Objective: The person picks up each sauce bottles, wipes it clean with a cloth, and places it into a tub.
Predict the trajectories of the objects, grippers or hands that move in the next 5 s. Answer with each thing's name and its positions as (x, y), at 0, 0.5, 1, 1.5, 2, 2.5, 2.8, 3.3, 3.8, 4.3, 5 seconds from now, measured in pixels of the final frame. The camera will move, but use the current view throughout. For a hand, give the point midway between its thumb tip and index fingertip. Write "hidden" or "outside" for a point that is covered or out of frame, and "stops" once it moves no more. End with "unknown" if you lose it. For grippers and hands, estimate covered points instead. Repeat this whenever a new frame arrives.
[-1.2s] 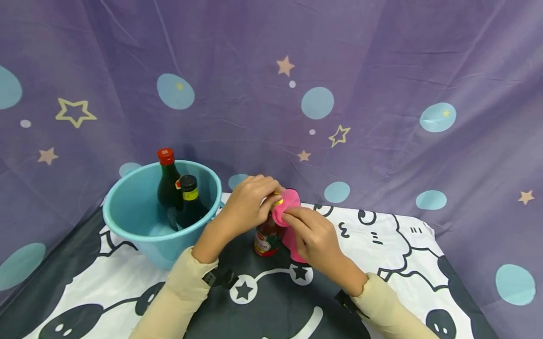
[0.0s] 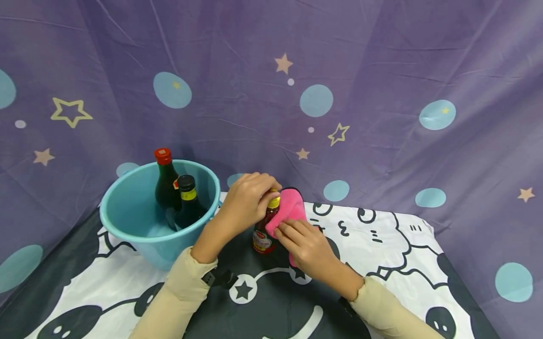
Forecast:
pink cloth: (288, 216) (291, 218) (294, 221) (294, 224) (293, 231) (294, 231) (294, 230) (302, 236) (288, 228) (283, 204) (285, 203)
right hand: (274, 234) (276, 239) (275, 243) (274, 247) (275, 257) (277, 258) (281, 252) (298, 214) (283, 209) (271, 213) (269, 218)

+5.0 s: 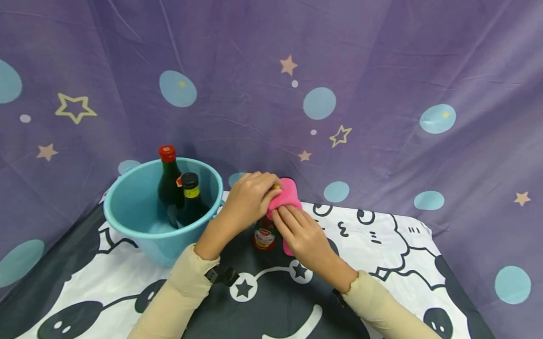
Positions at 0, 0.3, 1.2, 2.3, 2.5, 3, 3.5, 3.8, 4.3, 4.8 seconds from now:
pink cloth: (287, 202) (287, 201) (289, 204) (289, 214) (289, 215) (290, 220) (290, 220) (291, 219) (292, 220) (293, 224)
right hand: (271, 217) (271, 217) (270, 223) (272, 236) (272, 237) (274, 245) (275, 244) (273, 244) (271, 244) (269, 249)

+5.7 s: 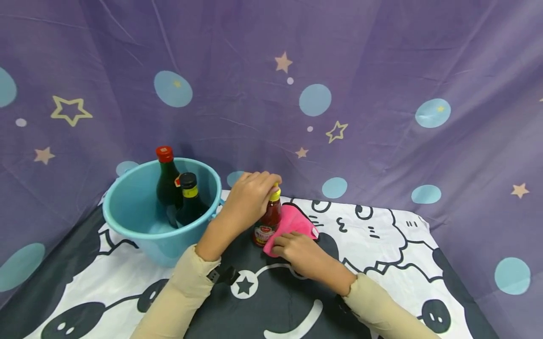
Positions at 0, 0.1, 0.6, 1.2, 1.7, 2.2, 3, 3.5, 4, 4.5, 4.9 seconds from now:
pink cloth: (293, 226) (293, 226) (304, 235) (291, 211) (279, 205) (279, 196) (282, 199) (282, 198) (283, 205) (283, 208) (285, 211)
right hand: (273, 251) (276, 250) (297, 214) (290, 188) (272, 202) (270, 209) (270, 216) (270, 215) (269, 222) (269, 227) (270, 231)

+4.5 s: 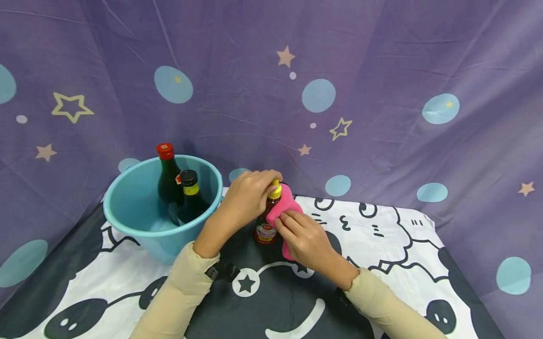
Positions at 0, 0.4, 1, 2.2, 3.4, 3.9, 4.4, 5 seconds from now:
pink cloth: (285, 206) (287, 209) (291, 215) (292, 219) (306, 225) (324, 210) (305, 226) (306, 234)
right hand: (271, 226) (272, 230) (273, 238) (273, 244) (304, 202) (312, 193) (290, 242) (290, 257)

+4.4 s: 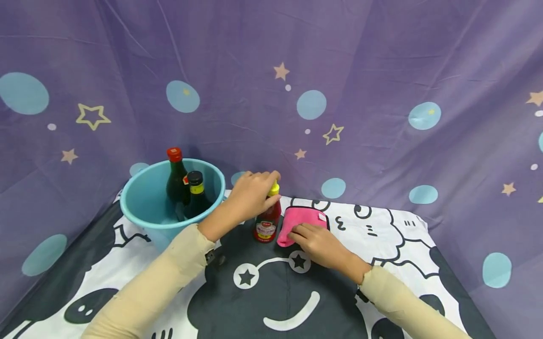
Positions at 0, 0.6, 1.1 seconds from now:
right hand: (287, 238) (287, 252) (289, 254)

